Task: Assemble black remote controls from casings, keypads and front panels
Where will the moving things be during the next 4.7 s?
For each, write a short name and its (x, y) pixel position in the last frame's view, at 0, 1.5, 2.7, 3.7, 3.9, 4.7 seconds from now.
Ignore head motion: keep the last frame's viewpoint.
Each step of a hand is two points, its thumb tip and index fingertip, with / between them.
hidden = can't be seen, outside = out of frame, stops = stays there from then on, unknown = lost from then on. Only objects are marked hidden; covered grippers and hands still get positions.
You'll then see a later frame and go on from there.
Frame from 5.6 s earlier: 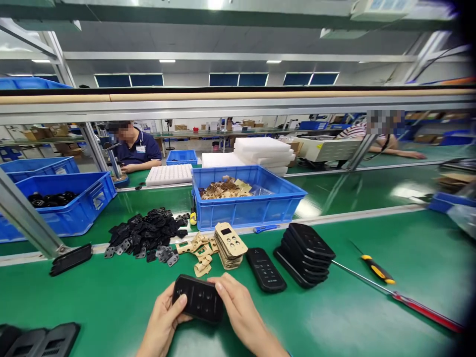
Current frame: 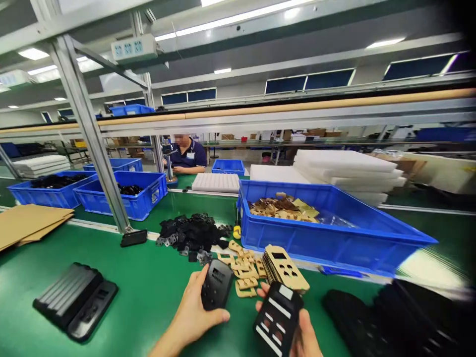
black remote casing: (216, 286) (225, 301) (245, 333) stops
black front panel with adhesive strips: hidden (295, 330) (247, 331) stops
left hand: (221, 311)/(211, 266) (228, 300)/(227, 283) (235, 315)/(239, 304) stops

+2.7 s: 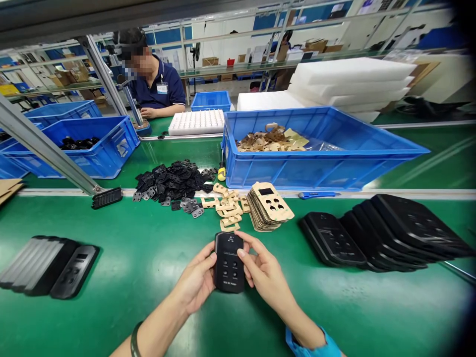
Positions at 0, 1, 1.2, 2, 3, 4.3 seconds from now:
black remote casing: (228, 264) (230, 264) (229, 263) (229, 264) (228, 266) (327, 222)
black front panel with adhesive strips: (230, 262) (230, 262) (230, 261) (230, 262) (229, 263) (329, 218)
left hand: (219, 252)/(222, 240) (219, 252)/(223, 240) (220, 252)/(223, 240) (220, 252)/(223, 239) (231, 265)/(227, 240) (245, 305)/(249, 268)
right hand: (239, 248)/(234, 233) (240, 247)/(234, 233) (239, 248)/(235, 233) (237, 250)/(234, 233) (235, 255)/(233, 239) (324, 227)/(333, 205)

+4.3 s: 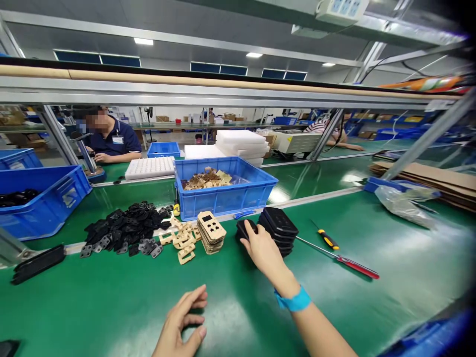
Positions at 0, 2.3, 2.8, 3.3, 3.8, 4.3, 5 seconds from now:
black remote casing: hidden hidden outside (113, 308) (183, 281) (181, 289) (183, 287)
black front panel with adhesive strips: hidden hidden hidden (215, 272) (219, 270) (209, 279) (208, 281)
left hand: (202, 325)/(203, 288) (146, 277)/(142, 245) outside/(33, 356) (119, 322)/(95, 291) (182, 276)/(181, 263) (179, 280)/(178, 272) (189, 296)/(179, 272)

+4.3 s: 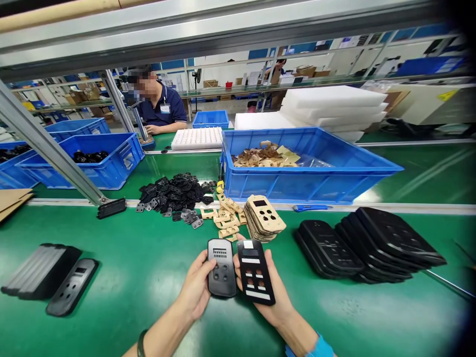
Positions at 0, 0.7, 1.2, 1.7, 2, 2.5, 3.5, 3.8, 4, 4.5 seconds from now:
black remote casing: (221, 268) (223, 267) (221, 269) (224, 271) (224, 274) (226, 274) (228, 275) stops
black front panel with adhesive strips: (255, 271) (253, 272) (252, 274) (241, 268) (250, 263) (246, 264) (230, 273) stops
left hand: (219, 260)/(218, 250) (230, 280)/(219, 250) (221, 261)/(219, 251) (218, 259)/(221, 252) (232, 274)/(224, 254) (220, 261)/(222, 253) (218, 260)/(223, 253) (225, 266)/(226, 252) (226, 268)/(227, 252) (251, 309)/(232, 251)
right hand: (262, 248)/(241, 237) (261, 249)/(240, 239) (260, 250)/(236, 244) (246, 253)/(243, 239) (255, 248)/(251, 235) (252, 248)/(248, 236) (232, 265)/(232, 246) stops

